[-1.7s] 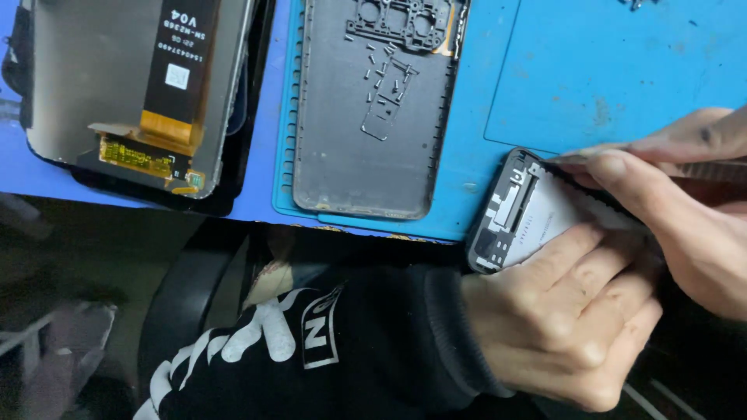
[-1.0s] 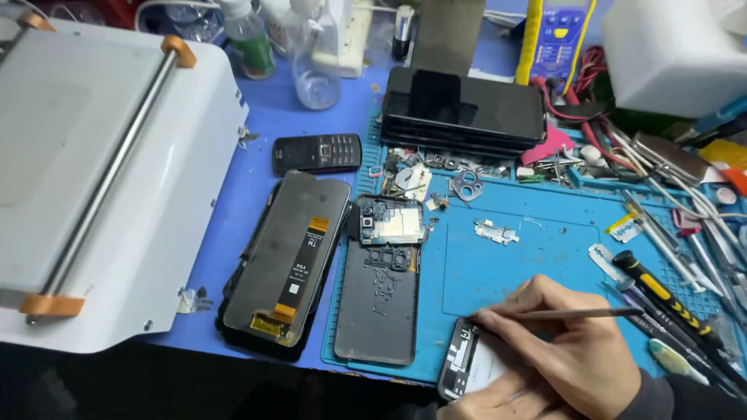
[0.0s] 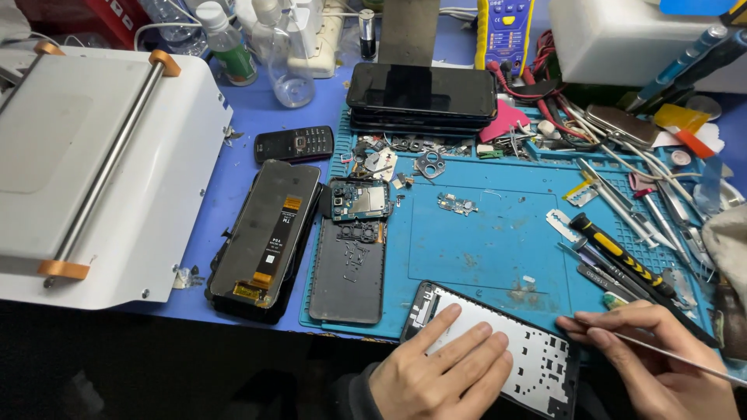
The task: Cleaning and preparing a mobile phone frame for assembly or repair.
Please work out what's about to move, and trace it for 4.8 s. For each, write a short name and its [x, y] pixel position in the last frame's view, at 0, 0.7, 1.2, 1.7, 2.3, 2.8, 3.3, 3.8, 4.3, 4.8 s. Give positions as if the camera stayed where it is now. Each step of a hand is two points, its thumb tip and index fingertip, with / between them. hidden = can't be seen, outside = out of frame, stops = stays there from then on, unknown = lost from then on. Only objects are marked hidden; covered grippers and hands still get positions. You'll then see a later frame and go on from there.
black phone frame with silver plate: [493, 348] [474, 326] [474, 328] [475, 327] [461, 328] [441, 329] stops
metal scalpel: [659, 350] [635, 399] [566, 354] [565, 350] [478, 314] [497, 333] [491, 335] [446, 302] [435, 298] [434, 300]
left hand: [492, 374]/[503, 359] [481, 346]/[485, 328] [472, 349]/[485, 332] [476, 346]/[486, 333] [469, 362]/[477, 338] [455, 375]/[466, 344] [455, 373]/[463, 342] [457, 371]/[464, 343] stops
right hand: [604, 333]/[600, 324] [584, 352]/[593, 346] [601, 412]/[585, 375] [603, 403]/[588, 376] [531, 355]/[500, 328] [483, 334]/[462, 313] [475, 327]/[458, 311] [479, 331]/[458, 309] [462, 327]/[449, 305] [464, 327]/[451, 310]

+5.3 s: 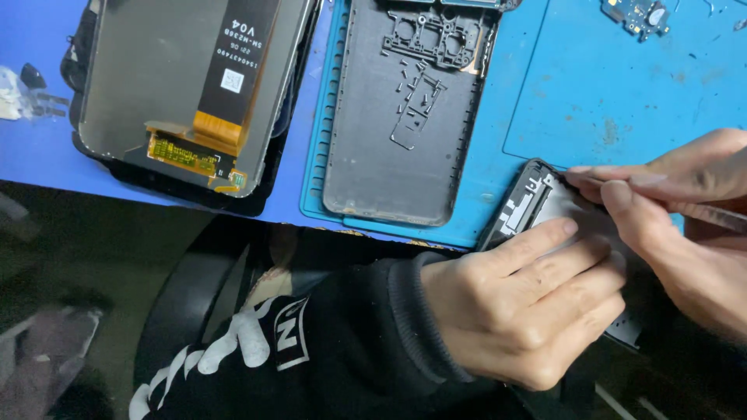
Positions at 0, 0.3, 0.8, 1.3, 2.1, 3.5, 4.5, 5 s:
black phone frame with silver plate: [560, 239] [558, 238] [553, 236] [566, 244] [644, 289] [663, 282] [645, 268] [662, 276]
metal scalpel: [683, 208] [682, 205] [666, 198] [699, 206] outside outside stops
small white toothbrush: outside outside outside outside outside outside [698, 250] [717, 266]
left hand: [583, 311]/[592, 276] [578, 312]/[588, 282] [584, 318]/[591, 282] [591, 325]/[605, 291] [635, 330]/[655, 319] [607, 317]/[650, 287] [596, 321]/[638, 287] [611, 313]/[648, 285]
right hand: [623, 173]/[608, 186] [618, 167]/[602, 181] [603, 169]/[599, 164] [623, 163]/[610, 171] outside outside [717, 275]/[695, 242] [745, 292]/[722, 272]

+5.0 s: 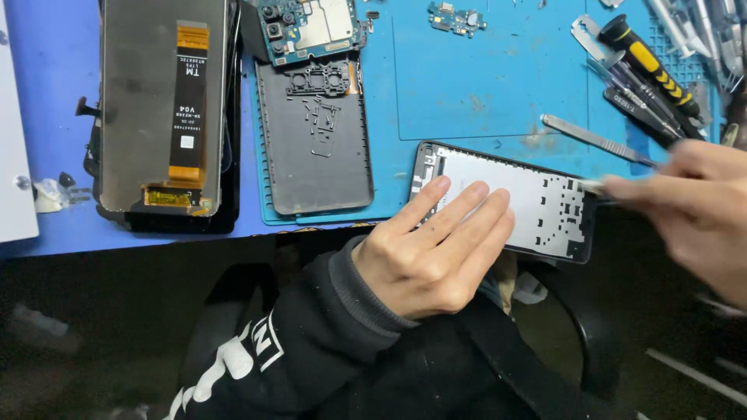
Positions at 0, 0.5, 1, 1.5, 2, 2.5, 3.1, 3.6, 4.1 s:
black phone frame with silver plate: [504, 202] [472, 201] [465, 203] [515, 200] [521, 204] [517, 257] [545, 322] [500, 266] [491, 266]
small white toothbrush: [598, 187] [423, 149] [423, 149] [564, 179] [651, 203] [637, 218] [614, 191] [559, 177] [501, 171]
left hand: [483, 240]/[499, 211] [483, 251]/[510, 211] [480, 242]/[508, 208] [489, 240]/[513, 208] [491, 240]/[516, 212] [566, 295]/[586, 254] [512, 318]/[558, 274] [491, 291]/[515, 245] [487, 295]/[502, 249]
right hand: [630, 199]/[611, 190] [477, 153]/[442, 144] [463, 160]/[455, 149] [600, 190]/[583, 173] [677, 219]/[657, 200] [664, 236]/[663, 211] [655, 209]/[656, 175] [596, 183]/[587, 166] [539, 175]/[519, 165]

